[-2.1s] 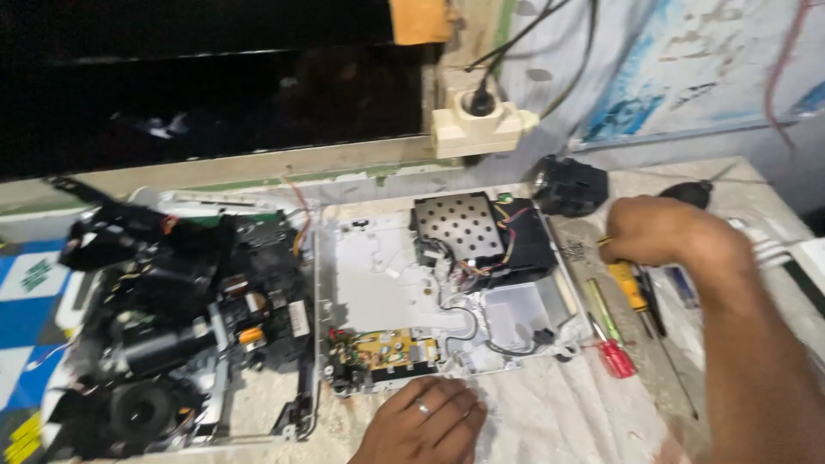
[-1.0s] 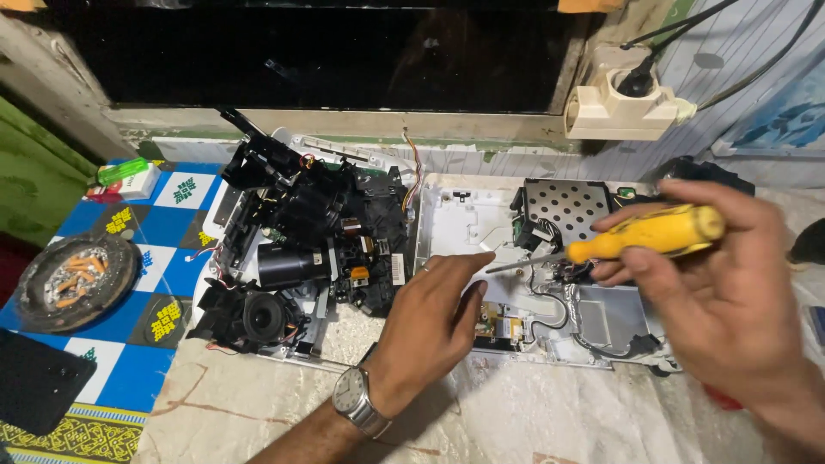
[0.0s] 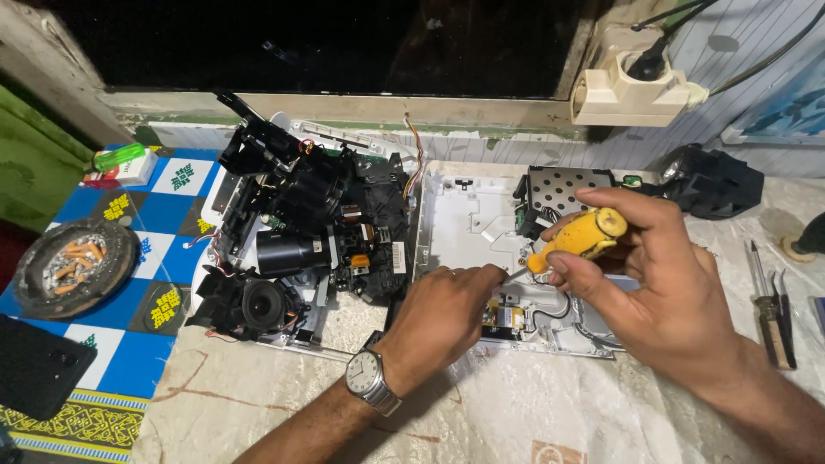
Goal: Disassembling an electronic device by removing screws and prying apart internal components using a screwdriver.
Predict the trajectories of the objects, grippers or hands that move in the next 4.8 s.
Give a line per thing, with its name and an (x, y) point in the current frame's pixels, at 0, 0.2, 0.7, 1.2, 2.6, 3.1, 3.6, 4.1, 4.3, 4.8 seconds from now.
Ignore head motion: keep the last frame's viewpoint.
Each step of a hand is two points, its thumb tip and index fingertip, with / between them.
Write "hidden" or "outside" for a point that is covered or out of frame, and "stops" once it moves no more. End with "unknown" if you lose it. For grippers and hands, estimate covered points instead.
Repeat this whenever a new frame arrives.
yellow-handled screwdriver: (565, 245) (541, 234) (492, 238) (514, 228) (519, 223) (508, 234) (503, 216) (510, 239) (505, 242) (529, 215)
left hand: (480, 288)/(497, 292) (473, 297)/(491, 287) (485, 288)/(479, 283) (498, 288)/(488, 280) (506, 276)/(496, 265) (504, 272)/(478, 273) (495, 274)/(501, 250) (508, 281)/(484, 273) (503, 278)/(513, 252) (517, 280)/(487, 273)
right hand: (559, 270)/(590, 195) (519, 266)/(546, 195) (492, 256)/(467, 231) (489, 244)/(532, 215) (482, 226)/(500, 190) (471, 222)/(479, 200) (481, 237)/(488, 172) (486, 230)/(483, 193) (511, 211)/(473, 182) (489, 213)/(487, 187)

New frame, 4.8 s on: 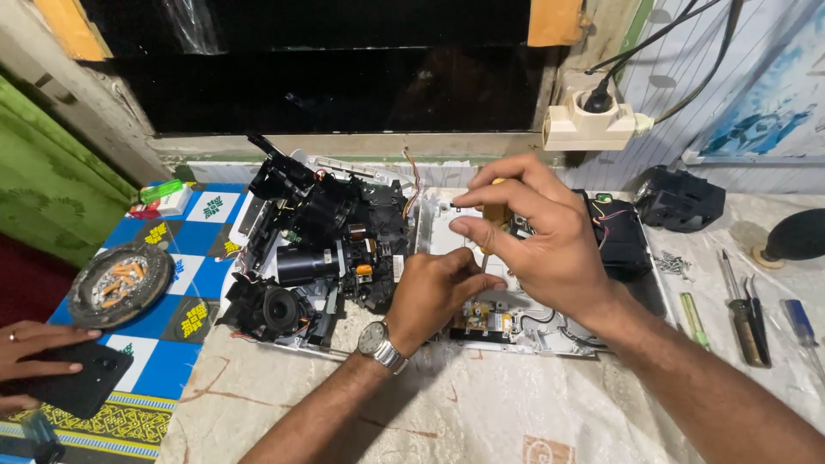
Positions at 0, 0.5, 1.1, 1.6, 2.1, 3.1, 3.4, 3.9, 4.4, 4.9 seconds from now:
yellow-handled screwdriver: (494, 217) (480, 237) (485, 233) (495, 234) (541, 199) (557, 189) (588, 175) outside outside outside
left hand: (501, 284)/(476, 279) (487, 284)/(479, 285) (483, 297)/(483, 290) (488, 302)/(480, 289) (473, 305)/(480, 299) (476, 297)/(477, 298) (488, 292)/(495, 285) (637, 316)/(635, 312) (701, 273)/(684, 274) (702, 287)/(696, 282)
right hand: (463, 217)/(460, 196) (472, 283)/(477, 232) (484, 275)/(470, 246) (486, 280)/(474, 253) (513, 253)/(501, 213) (534, 249)/(517, 208) (553, 236)/(545, 198) outside outside outside

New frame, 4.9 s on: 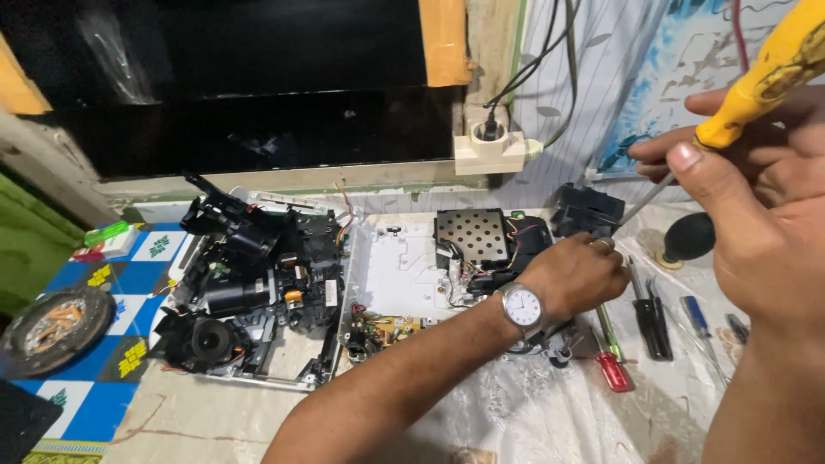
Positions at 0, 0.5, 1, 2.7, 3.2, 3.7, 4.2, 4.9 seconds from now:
yellow-handled screwdriver: (735, 116) (586, 180) (515, 204) hidden hidden (600, 223) (587, 227) (587, 225)
left hand: (611, 289)/(606, 284) (515, 297)/(512, 306) (456, 292)/(458, 299) (452, 281)/(452, 272) (441, 286)/(446, 271) (398, 288)/(401, 289) (413, 342)/(399, 338) (416, 335)/(422, 324)
right hand: (685, 141)/(691, 111) (563, 192)/(574, 169) (493, 216)/(501, 199) unknown

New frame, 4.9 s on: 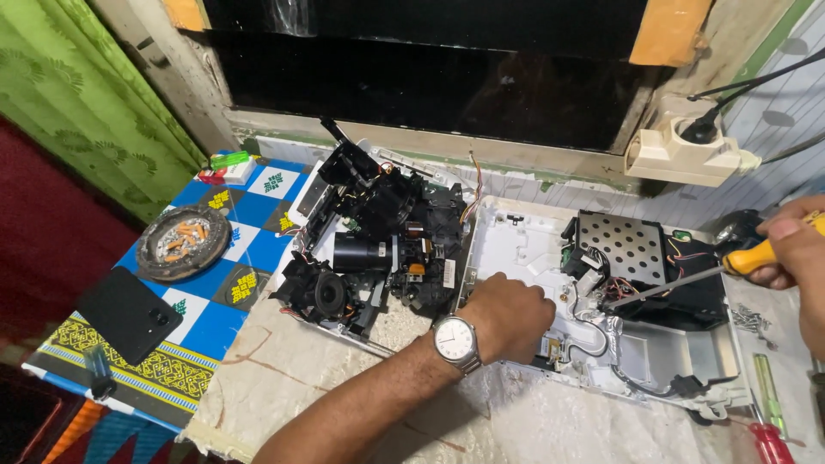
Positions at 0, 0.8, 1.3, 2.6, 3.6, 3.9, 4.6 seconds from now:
yellow-handled screwdriver: (745, 259) (710, 267) (683, 277) (534, 349) (534, 347) (531, 348) (525, 345)
small yellow circuit board: (543, 349) (543, 349) (543, 349) (511, 332) stops
left hand: (529, 335)/(533, 324) (523, 332)/(523, 331) (526, 344)/(548, 330) (479, 294)/(479, 292) (505, 308)/(501, 299) (504, 301)/(495, 301) (501, 300)/(504, 290)
right hand: (781, 216)/(768, 223) (692, 254)/(747, 213) (657, 277)/(696, 233) (523, 354)/(532, 337) (528, 354)/(536, 340) stops

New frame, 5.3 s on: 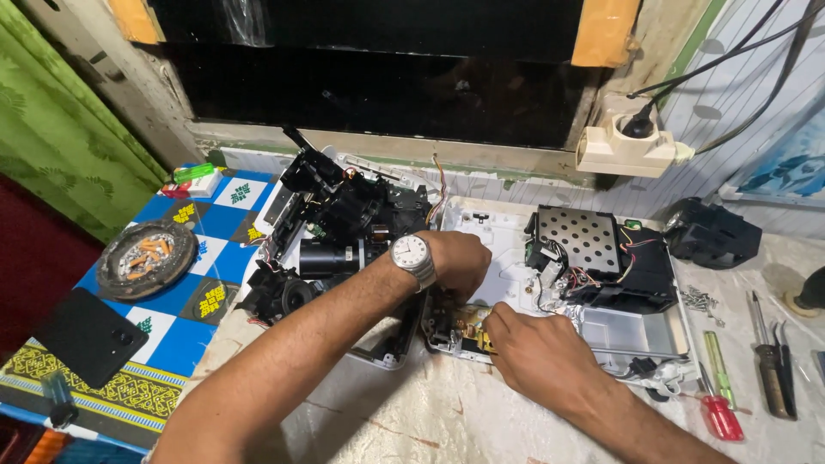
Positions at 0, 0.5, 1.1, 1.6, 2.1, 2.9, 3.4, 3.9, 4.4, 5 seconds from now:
yellow-handled screwdriver: (486, 339) (504, 336) (507, 332) (505, 331) (506, 326) (539, 323) (537, 325) (536, 319) (539, 309) (540, 311)
small yellow circuit board: (467, 324) (474, 323) (476, 323) (475, 321) (474, 317) (508, 331) (508, 331) (507, 321) (499, 309) (486, 311)
left hand: (459, 297)/(463, 295) (466, 284)/(456, 291) (448, 298)/(450, 302) (431, 301)/(436, 305) (450, 308)/(444, 306) (486, 346)/(494, 315) (485, 346)/(490, 316) (492, 342)/(497, 302) (489, 337)/(496, 296) (427, 306)/(442, 301)
right hand: (498, 349)/(501, 333) (491, 345)/(503, 322) (473, 359)/(499, 308) (483, 345)/(503, 314) (482, 348)/(498, 309) (537, 349)/(527, 316) (535, 349)/(525, 319) (523, 346)/(529, 308) (530, 329)/(523, 292) (534, 329)/(521, 289)

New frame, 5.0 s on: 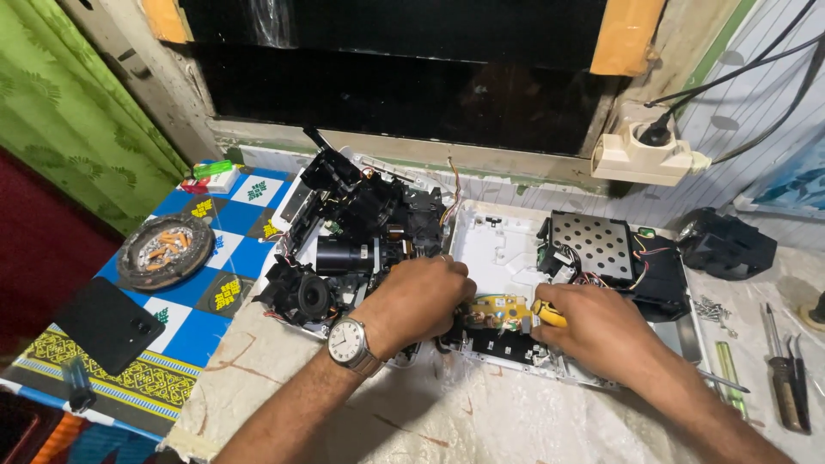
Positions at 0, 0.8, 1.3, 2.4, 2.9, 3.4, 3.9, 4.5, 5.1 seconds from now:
yellow-handled screwdriver: (552, 316) (554, 319) (555, 314) (557, 319) (556, 321) (566, 318) (569, 305) (651, 264) outside
small yellow circuit board: (498, 313) (500, 313) (499, 311) (502, 316) (504, 315) (514, 311) (520, 287) (569, 231) outside
left hand: (439, 307)/(454, 302) (450, 290)/(465, 295) (435, 301)/(473, 294) (434, 315)/(469, 303) (440, 331)/(467, 323) (463, 330)/(474, 317) (492, 235)/(517, 223) (509, 225)/(515, 194) (545, 387)/(547, 374)
right hand: (546, 333)/(534, 293) (537, 344)/(554, 320) (542, 332)/(545, 305) (544, 333)/(544, 297) (543, 336)/(544, 301) (549, 336)/(559, 317) (544, 331)/(556, 302) (599, 291)/(598, 257) (818, 356)/outside

